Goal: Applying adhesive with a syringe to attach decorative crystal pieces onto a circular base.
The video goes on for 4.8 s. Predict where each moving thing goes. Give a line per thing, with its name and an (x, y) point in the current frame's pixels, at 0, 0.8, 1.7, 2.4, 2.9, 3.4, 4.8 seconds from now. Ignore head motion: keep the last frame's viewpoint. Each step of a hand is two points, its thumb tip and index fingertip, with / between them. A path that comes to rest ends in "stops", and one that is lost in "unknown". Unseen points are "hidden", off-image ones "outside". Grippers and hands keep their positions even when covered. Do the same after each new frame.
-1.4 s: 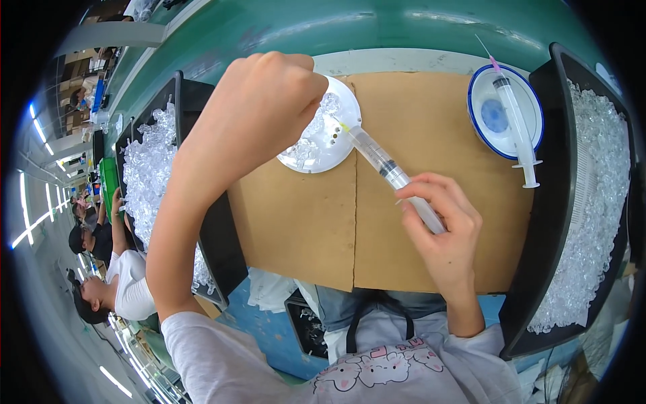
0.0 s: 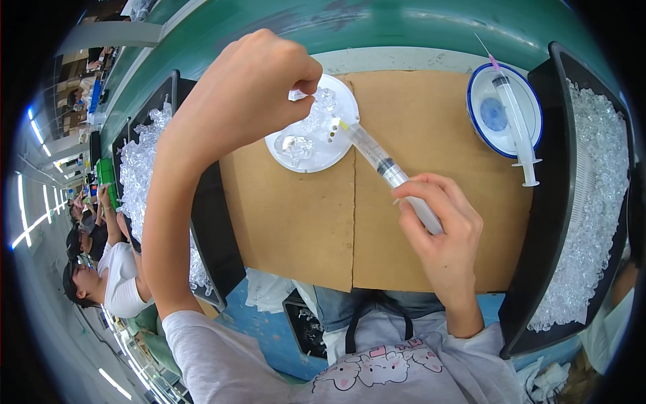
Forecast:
syringe with yellow needle: (390, 172) (385, 171) (436, 200) (444, 196) (412, 235) stops
white round base with crystal cross ornament: (314, 127) (314, 127) (314, 131) (302, 122) (302, 122) (302, 122) (307, 121)
small clear crystal figure: hidden hidden hidden (266, 213) (325, 225) (353, 125) (334, 140)
left hand: (298, 93)/(291, 90) (301, 104)/(295, 96) (307, 93)/(301, 98) (254, 203)/(261, 165) (314, 230)/(305, 199) (319, 175)/(297, 145) (322, 154)/(324, 149)
right hand: (410, 206)/(405, 194) (408, 204)/(403, 191) (450, 229)/(449, 212) (461, 214)/(467, 194) (387, 246)/(384, 213) (347, 135)/(364, 121) (349, 143)/(377, 115)

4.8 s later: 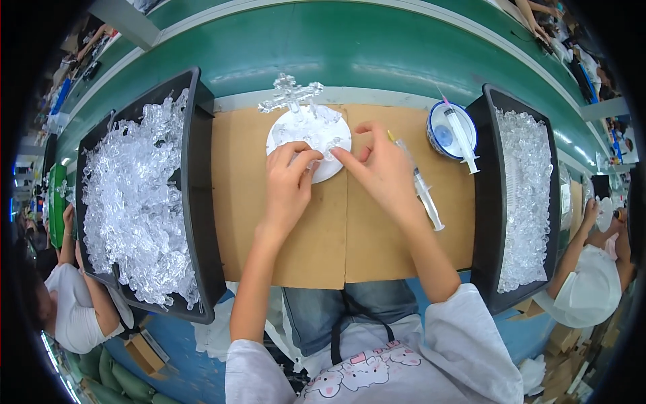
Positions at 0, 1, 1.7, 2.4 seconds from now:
syringe with yellow needle: (421, 188) (385, 225) (359, 230) (361, 230)
white round base with crystal cross ornament: (309, 135) (273, 183) stops
small clear crystal figure: (327, 154) (293, 200) stops
left hand: (313, 167)/(318, 160) (290, 212)/(291, 193) (288, 212)/(286, 199) (289, 214)/(287, 200)
right hand: (341, 155)/(361, 137) (407, 253)/(398, 239) (375, 259)/(369, 249) (379, 258)/(373, 250)

